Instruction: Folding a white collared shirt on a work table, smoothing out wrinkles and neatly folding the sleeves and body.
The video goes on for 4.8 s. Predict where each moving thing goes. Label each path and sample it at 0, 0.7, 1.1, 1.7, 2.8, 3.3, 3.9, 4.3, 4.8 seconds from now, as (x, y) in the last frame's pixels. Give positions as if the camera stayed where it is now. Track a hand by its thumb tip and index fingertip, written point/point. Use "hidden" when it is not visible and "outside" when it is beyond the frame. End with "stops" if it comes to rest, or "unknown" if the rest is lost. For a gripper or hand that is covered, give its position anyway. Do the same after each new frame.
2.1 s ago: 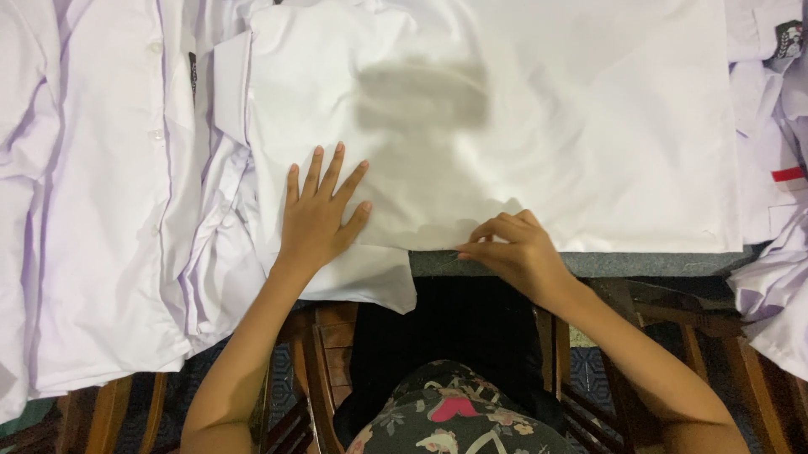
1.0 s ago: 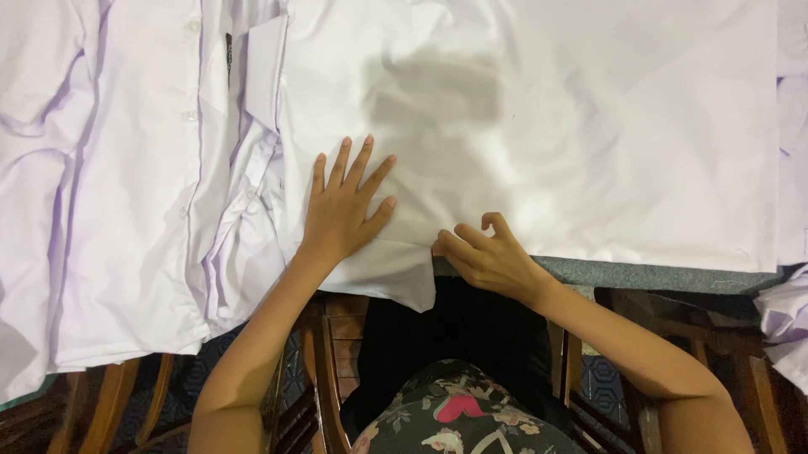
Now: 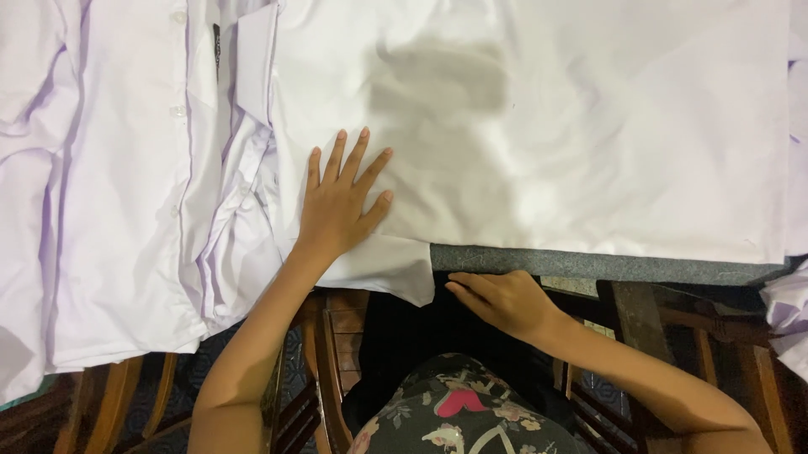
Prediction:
left hand: (386, 194)/(388, 153) (334, 300)/(325, 291) (347, 306)/(354, 288) (344, 321)/(356, 307) (323, 285)/(346, 277) (331, 300)/(328, 297) (316, 269)/(323, 268) (292, 208)/(271, 199) (297, 218)/(284, 227)
right hand: (455, 291)/(452, 281) (419, 299)/(437, 320) (415, 312)/(445, 319) (375, 280)/(374, 276) (362, 358)/(368, 344) (519, 266)/(519, 212) (724, 272)/(756, 223) (776, 227)/(786, 224) outside

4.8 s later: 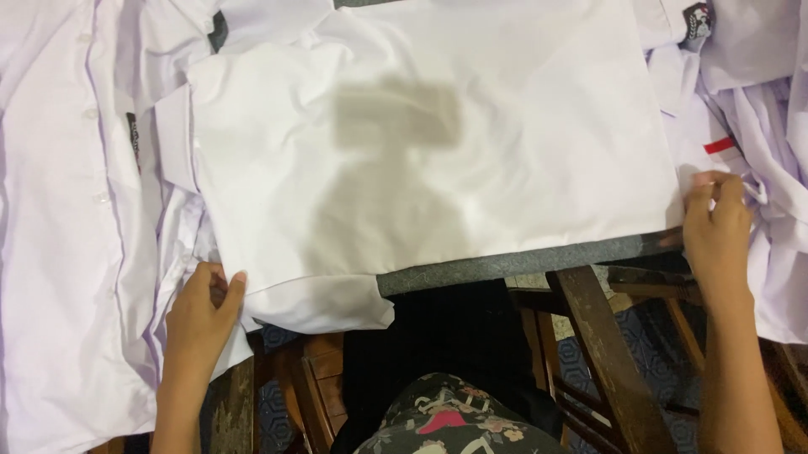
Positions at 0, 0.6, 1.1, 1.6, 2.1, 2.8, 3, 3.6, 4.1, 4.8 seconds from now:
left hand: (241, 276)/(232, 286) (233, 313)/(217, 311) (343, 205)/(351, 187) (370, 184)/(364, 179) (402, 291)/(415, 297) (309, 225)/(320, 202) (311, 205)/(311, 174) stops
right hand: (698, 186)/(697, 182) (677, 231)/(708, 211) (441, 160)/(439, 155) (419, 151)/(423, 147) (434, 158)/(435, 153) (433, 270)/(429, 262) (398, 280)/(378, 242) (420, 346)/(398, 317) (398, 331)/(376, 314) (471, 298)/(466, 301)

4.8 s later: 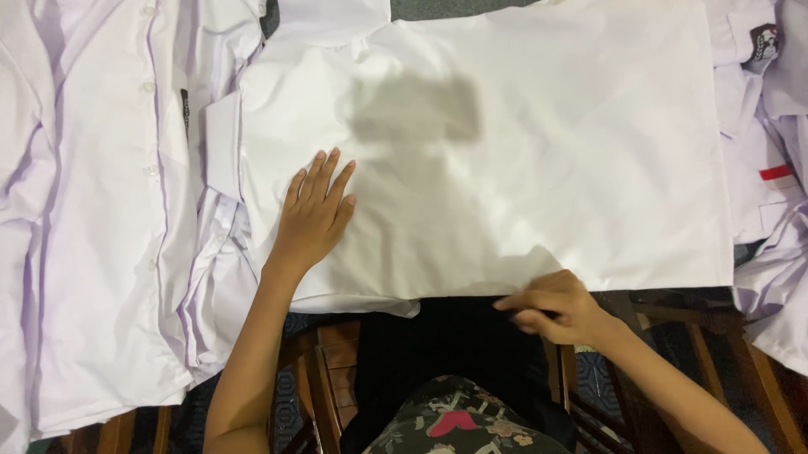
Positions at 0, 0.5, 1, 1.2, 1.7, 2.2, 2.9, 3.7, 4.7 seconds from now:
white collared shirt: (480, 156) (480, 156) (480, 156) (480, 156) (480, 156) (480, 156) (480, 156) (476, 165) (490, 174)
left hand: (351, 197)/(353, 164) (353, 196)/(355, 163) (353, 196)/(355, 163) (352, 197)/(354, 164) (351, 198)/(353, 166) (351, 200)/(352, 167) (289, 212)/(278, 230) (267, 241)/(243, 264) outside
right hand: (506, 304)/(499, 306) (525, 269)/(511, 293) (514, 272)/(485, 273) (507, 277)/(485, 272) (425, 249)/(404, 221) (414, 280)/(399, 240) (620, 215)/(621, 219) (726, 216)/(755, 228) outside

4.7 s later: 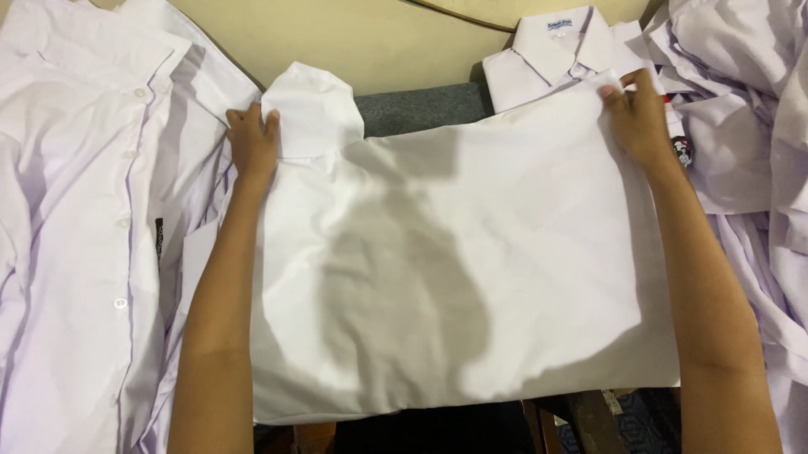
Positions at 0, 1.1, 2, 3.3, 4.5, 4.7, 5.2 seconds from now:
white collared shirt: (454, 265) (457, 261) (430, 240) (442, 251) (441, 258) stops
left hand: (274, 110)/(264, 116) (280, 127)/(258, 91) (253, 64)/(262, 67) (323, 130)/(312, 109) stops
right hand: (606, 86)/(620, 92) (336, 82)/(356, 74) (340, 89)/(341, 68) (324, 101)/(320, 97) (474, 177)/(475, 152) (498, 160)/(506, 134) (499, 143)/(505, 141)

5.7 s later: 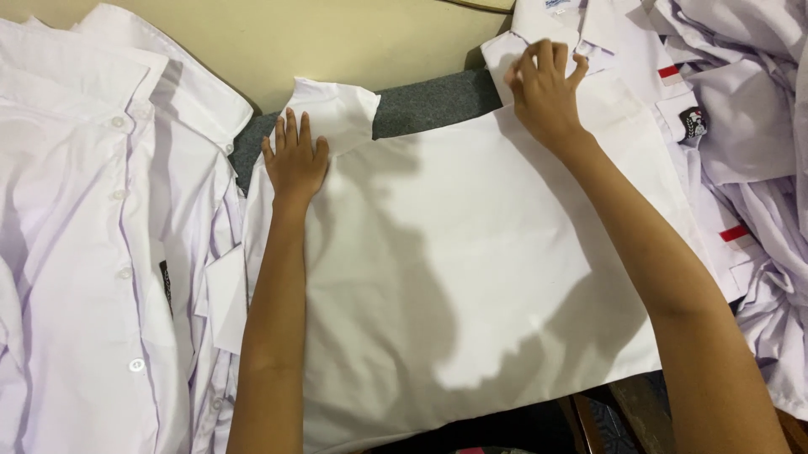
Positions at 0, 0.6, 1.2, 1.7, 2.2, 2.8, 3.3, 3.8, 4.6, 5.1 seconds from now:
left hand: (319, 138)/(304, 113) (321, 140)/(305, 115) (319, 140)/(304, 114) (320, 140)/(304, 114) (320, 135)/(304, 106) (434, 299)/(437, 260) (423, 300)/(432, 267) (423, 302)/(433, 268) (332, 367)/(315, 325) (332, 369)/(318, 326)
right hand: (519, 73)/(524, 62) (417, 194)/(417, 189) (386, 235)/(389, 239) (394, 242)/(383, 248) outside/(563, 430) (518, 377)/(501, 325) (596, 308)/(611, 267) (659, 291)/(690, 244) (477, 364)/(462, 323) (446, 414)/(422, 362)

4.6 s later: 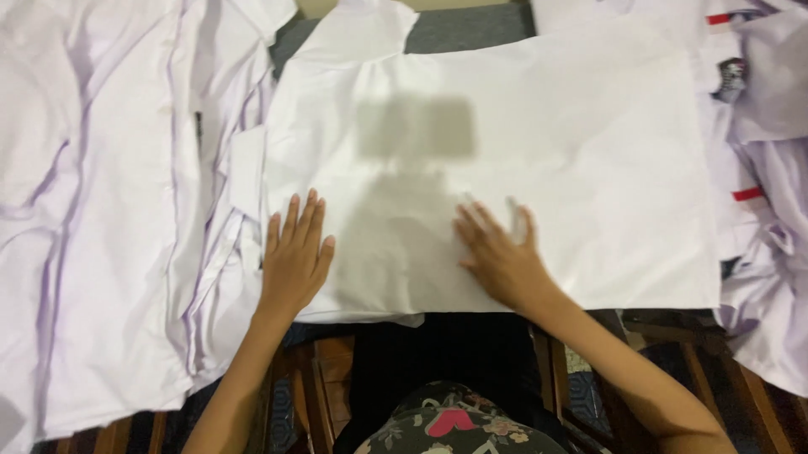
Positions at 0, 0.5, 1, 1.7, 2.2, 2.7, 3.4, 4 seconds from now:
white collared shirt: (482, 179) (482, 179) (482, 179) (478, 178) (483, 179) (483, 156) (482, 149) (482, 144)
left hand: (331, 238)/(323, 201) (330, 240)/(325, 203) (277, 284)/(294, 254) (268, 301)/(290, 274) (259, 290)/(283, 271) (246, 228)/(262, 225) (270, 225)/(274, 210) (271, 216)/(274, 217)
right hand: (460, 260)/(453, 219) (423, 299)/(411, 249) (568, 293)/(575, 227) (733, 292)/(704, 260) (731, 274)/(719, 263) (736, 192)/(736, 199) (695, 169)/(711, 163) (413, 241)/(399, 236)

